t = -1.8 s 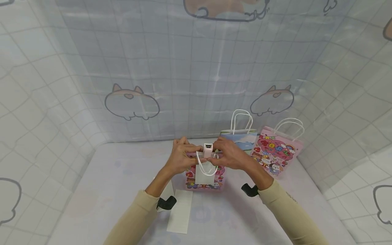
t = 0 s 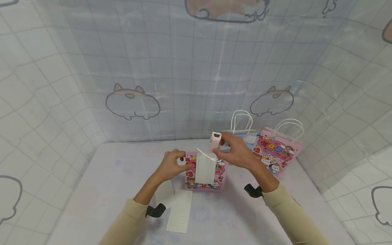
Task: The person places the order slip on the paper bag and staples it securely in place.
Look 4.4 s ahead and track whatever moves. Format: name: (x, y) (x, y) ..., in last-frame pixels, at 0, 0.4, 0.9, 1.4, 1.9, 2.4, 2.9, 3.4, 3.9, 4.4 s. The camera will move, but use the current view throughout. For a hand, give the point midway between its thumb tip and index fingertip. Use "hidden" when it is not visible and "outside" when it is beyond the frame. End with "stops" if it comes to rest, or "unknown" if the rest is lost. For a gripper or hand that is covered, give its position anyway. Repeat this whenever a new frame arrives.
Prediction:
pink cartoon paper bag: (205, 171) (205, 171) (197, 167) (185, 161) (164, 154) (143, 150) (134, 148) (130, 145) stops
white order slip: (205, 168) (204, 167) (197, 162) (185, 157) (164, 150) (143, 146) (133, 143) (130, 142) stops
small pink stapler: (215, 142) (218, 139) (219, 140) (229, 148) (232, 166) (237, 191) (237, 196) stops
left hand: (186, 166) (183, 167) (178, 162) (165, 154) (142, 147) (120, 144) (110, 142) (106, 143) stops
right hand: (210, 149) (214, 144) (219, 141) (225, 142) (226, 160) (229, 181) (229, 187) stops

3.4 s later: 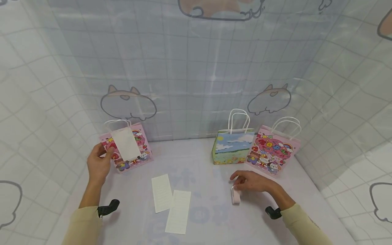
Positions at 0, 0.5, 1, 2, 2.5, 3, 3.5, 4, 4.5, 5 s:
left hand: (102, 145) (102, 146) (103, 146) (102, 154) (110, 171) (117, 178) (134, 185) (146, 184) stops
right hand: (228, 185) (228, 186) (229, 187) (230, 180) (241, 158) (251, 147) (255, 143) (254, 137) (245, 135) (243, 138)

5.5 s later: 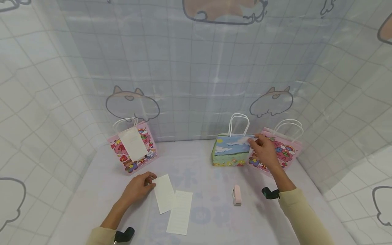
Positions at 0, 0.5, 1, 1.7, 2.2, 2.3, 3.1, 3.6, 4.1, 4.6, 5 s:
blue and green landscape paper bag: (232, 150) (230, 151) (225, 152) (218, 153) (212, 155) (211, 155) (206, 162) (204, 165) stops
white order slip: (165, 193) (162, 191) (164, 187) (178, 173) (191, 169) (193, 169) (200, 166) (203, 164) stops
left hand: (149, 183) (144, 181) (146, 176) (163, 166) (177, 165) (179, 164) (187, 160) (192, 158) (192, 157) (191, 156) (190, 153)
right hand: (246, 140) (243, 140) (239, 142) (230, 143) (223, 145) (222, 145) (218, 150) (215, 153) (212, 155) stops

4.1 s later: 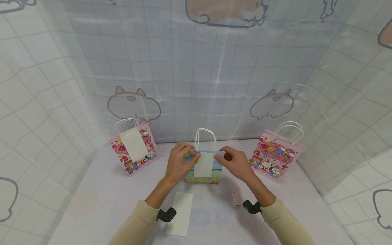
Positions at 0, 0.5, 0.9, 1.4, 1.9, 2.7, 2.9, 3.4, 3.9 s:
right hand: (212, 156) (211, 156) (211, 156) (210, 156) (210, 156) (210, 157) (211, 157) (224, 161) (231, 172)

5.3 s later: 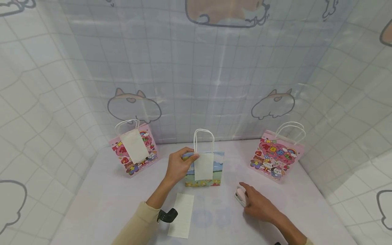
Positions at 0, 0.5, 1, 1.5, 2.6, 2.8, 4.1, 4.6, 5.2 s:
small pink stapler: (241, 195) (244, 196) (244, 197) (244, 187) (241, 175) (241, 172) (239, 157) (235, 151) (229, 144)
right hand: (238, 198) (239, 198) (241, 201) (240, 191) (237, 175) (238, 172) (235, 155) (230, 152) (223, 145)

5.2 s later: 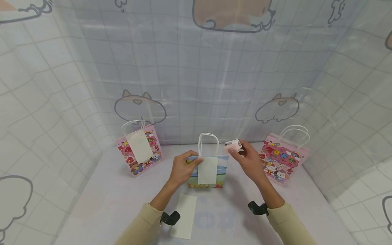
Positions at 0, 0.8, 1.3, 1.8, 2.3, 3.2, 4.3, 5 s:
small pink stapler: (233, 146) (218, 148) (216, 152) (214, 155) (213, 156) stops
right hand: (227, 147) (212, 148) (209, 153) (206, 157) (205, 157) (204, 158) stops

